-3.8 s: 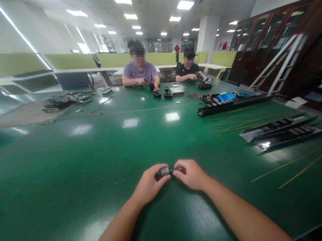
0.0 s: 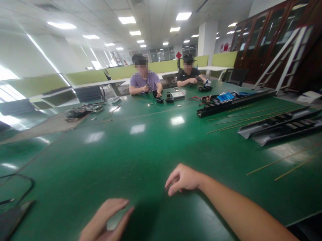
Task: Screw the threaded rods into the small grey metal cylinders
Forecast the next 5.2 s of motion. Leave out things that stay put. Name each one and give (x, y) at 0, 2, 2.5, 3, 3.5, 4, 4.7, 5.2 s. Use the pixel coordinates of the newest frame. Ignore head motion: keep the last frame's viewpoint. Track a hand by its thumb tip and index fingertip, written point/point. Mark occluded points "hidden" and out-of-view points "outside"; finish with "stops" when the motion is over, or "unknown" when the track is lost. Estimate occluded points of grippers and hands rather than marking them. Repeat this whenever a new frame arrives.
small dark metal nut: (168, 189) hidden hidden hidden hidden (175, 169) stops
right hand: (168, 197)/(164, 188) (168, 198)/(163, 188) (169, 194)/(165, 184) (170, 186)/(167, 178) (175, 173)/(170, 159) (175, 176)/(169, 167) stops

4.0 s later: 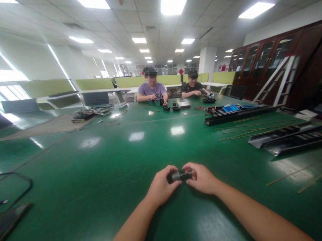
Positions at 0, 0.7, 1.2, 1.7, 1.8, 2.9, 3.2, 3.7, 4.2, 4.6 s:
right hand: (189, 182)/(183, 172) (189, 181)/(182, 170) (190, 181)/(183, 171) (187, 179)/(181, 173) (186, 180)/(182, 176) (186, 179)/(185, 177) (186, 179)/(185, 177) (186, 178)/(185, 176) stops

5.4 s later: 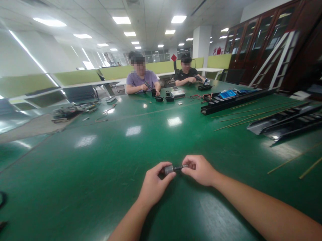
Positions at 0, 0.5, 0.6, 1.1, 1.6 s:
right hand: (183, 170)/(184, 170) (183, 169)/(184, 168) (183, 168)/(184, 167) (184, 167)/(185, 165) (184, 165)/(185, 164)

